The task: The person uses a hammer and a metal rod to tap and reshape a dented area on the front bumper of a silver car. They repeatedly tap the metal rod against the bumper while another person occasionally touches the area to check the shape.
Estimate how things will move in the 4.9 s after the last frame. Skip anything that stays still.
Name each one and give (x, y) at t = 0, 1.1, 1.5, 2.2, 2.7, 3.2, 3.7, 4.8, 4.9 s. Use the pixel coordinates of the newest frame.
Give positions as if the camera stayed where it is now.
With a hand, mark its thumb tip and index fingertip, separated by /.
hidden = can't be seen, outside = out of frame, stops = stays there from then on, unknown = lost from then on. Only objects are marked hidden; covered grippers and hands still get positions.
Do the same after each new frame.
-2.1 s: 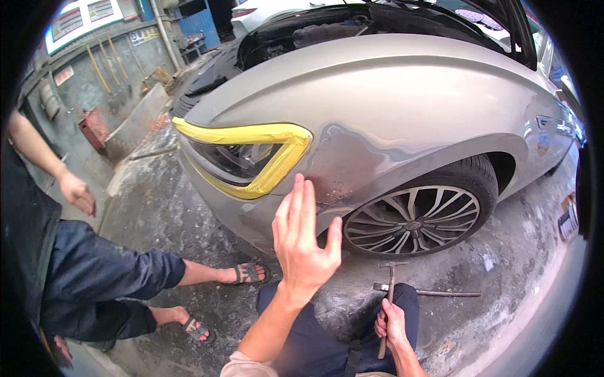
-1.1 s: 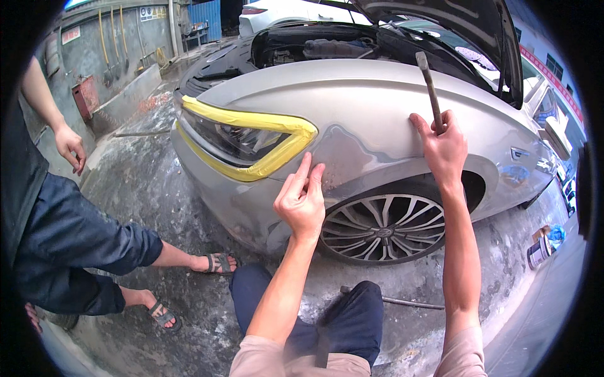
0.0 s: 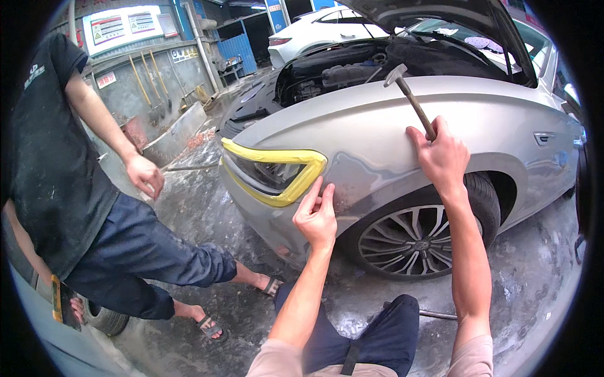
body hammer with wooden handle: (423, 119) (430, 118) (442, 112) (439, 114) (437, 116) (438, 114) (438, 113) (419, 121) (419, 119)
left hand: (330, 187)/(317, 179) (385, 192)/(360, 151) (375, 207)/(349, 165) (370, 216)/(336, 179) (396, 223)/(360, 187) (394, 217)/(351, 191) (384, 221)/(343, 197) (379, 271)/(378, 269) (375, 288)/(374, 286)
right hand: (412, 131)/(432, 137) (413, 129)/(434, 139) (421, 129)/(443, 144) (418, 131)/(440, 144) (416, 131)/(438, 144) (416, 128)/(439, 140) (415, 127)/(438, 139) (410, 129)/(428, 135) (408, 126)/(429, 138)

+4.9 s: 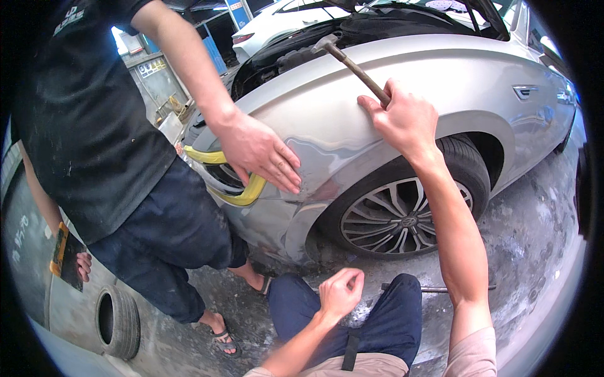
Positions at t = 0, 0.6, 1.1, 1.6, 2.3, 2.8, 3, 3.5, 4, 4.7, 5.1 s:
body hammer with wooden handle: (374, 87) (376, 83) (383, 80) (397, 77) (398, 74) (397, 74) (396, 74) stops
left hand: (361, 275)/(361, 272) (363, 300)/(362, 295) (356, 249)/(326, 218) (365, 184)/(335, 144) (330, 203)/(291, 175) (319, 196)/(272, 184) (348, 203)/(297, 185) (359, 183)/(311, 158) (348, 200)/(307, 172) (352, 189)/(342, 163) (346, 209)/(329, 166)
right hand: (361, 97)/(389, 106) (369, 86)/(388, 103) (372, 86)/(391, 101) (378, 82)/(396, 103) (378, 79)/(396, 101) (379, 79)/(399, 103) (378, 80)/(395, 102) (378, 81)/(395, 99) (377, 81)/(390, 92) stops

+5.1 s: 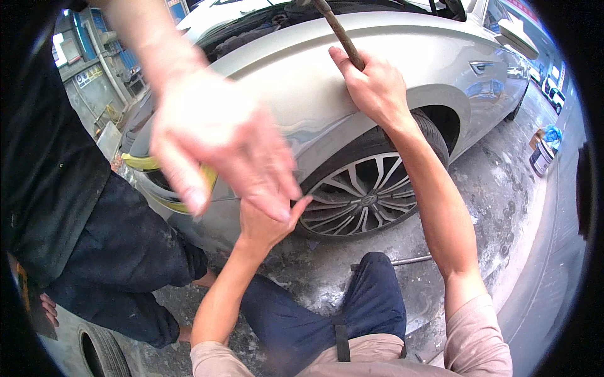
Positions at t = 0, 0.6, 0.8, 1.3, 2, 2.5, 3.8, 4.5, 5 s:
body hammer with wooden handle: (351, 52) (355, 53) (356, 54) (357, 52) (357, 54) (361, 53) (412, 300) (420, 258) (421, 262)
left hand: (308, 198)/(286, 154) (311, 187)/(282, 136) (309, 178)/(276, 125) (314, 154)/(274, 97) (296, 176)/(247, 134) (306, 146)/(254, 103) (296, 142)/(275, 96) unknown
right hand: (336, 55)/(345, 69) (339, 53)/(347, 66) (336, 52)/(345, 69) (340, 55)/(352, 76) (340, 55)/(353, 75) (342, 56)/(357, 77) (408, 304)/(411, 306) (422, 262)/(420, 257) (421, 268)/(422, 259)

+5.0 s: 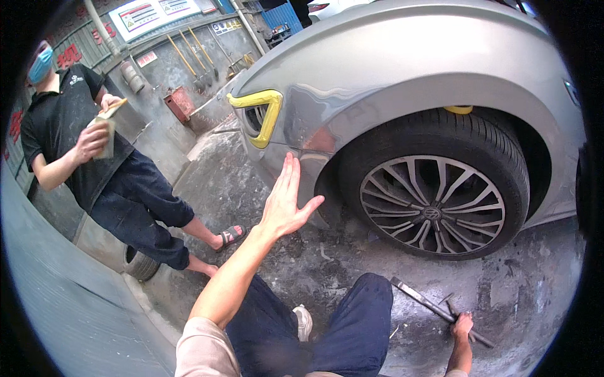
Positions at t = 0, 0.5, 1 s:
flat-tipped metal rod: (442, 313) (426, 355) (416, 357)
left hand: (319, 201)/(295, 157) (324, 167)/(284, 136) (326, 218)/(315, 188)
right hand: (454, 324)/(462, 316) (425, 376)/outside outside

